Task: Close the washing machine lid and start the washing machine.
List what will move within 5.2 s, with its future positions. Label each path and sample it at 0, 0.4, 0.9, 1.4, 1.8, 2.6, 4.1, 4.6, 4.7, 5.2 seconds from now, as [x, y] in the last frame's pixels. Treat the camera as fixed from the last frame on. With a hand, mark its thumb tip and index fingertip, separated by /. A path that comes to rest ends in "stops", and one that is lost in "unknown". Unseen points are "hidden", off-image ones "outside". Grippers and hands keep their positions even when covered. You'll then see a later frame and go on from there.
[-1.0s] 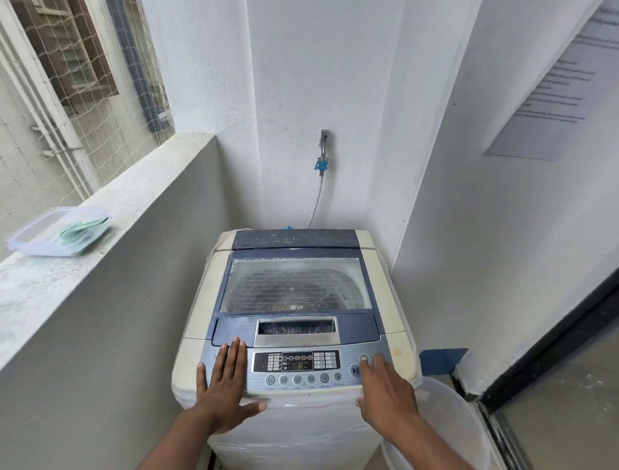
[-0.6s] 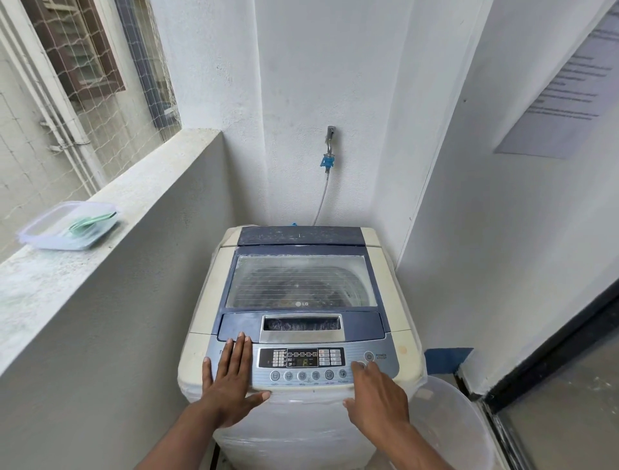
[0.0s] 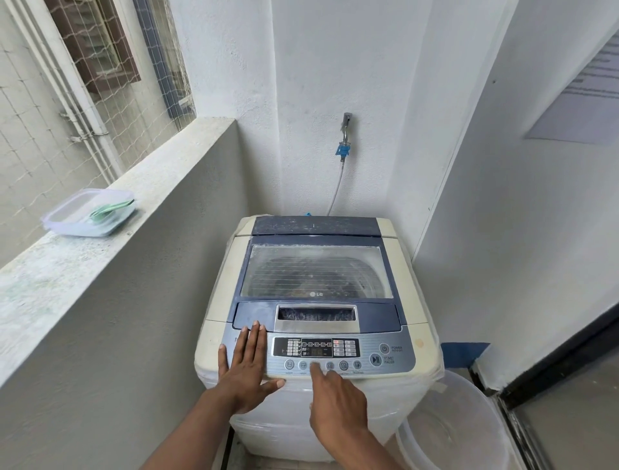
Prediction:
left hand: [283, 377]/[260, 327] [283, 378]/[261, 326] [284, 378]/[261, 328] [287, 377]/[262, 328] [287, 376]/[262, 326] [290, 373]/[260, 325] [326, 370]/[304, 321] [326, 371]/[307, 323] [324, 366]/[306, 322] [294, 382]/[262, 322]
right hand: [317, 401]/[314, 357] [302, 397]/[292, 353] [306, 385]/[294, 375] [293, 384]/[289, 351] [296, 394]/[289, 354] [318, 354]/[332, 328] [302, 367]/[322, 328] [302, 365]/[321, 329] [304, 365]/[321, 329] [362, 382]/[369, 351]

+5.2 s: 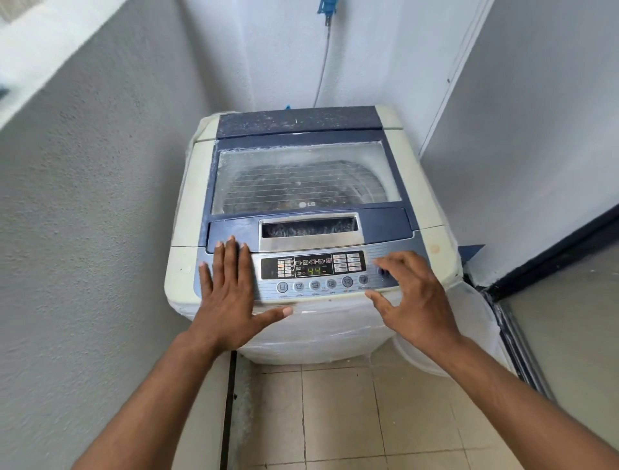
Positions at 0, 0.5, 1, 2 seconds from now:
left hand: [289, 306]/[241, 242] [283, 297]/[242, 246] [282, 297]/[242, 247] [279, 310]/[238, 256]
right hand: [370, 297]/[378, 263] [385, 322]/[399, 274] [401, 308]/[390, 277] [387, 321]/[391, 267]

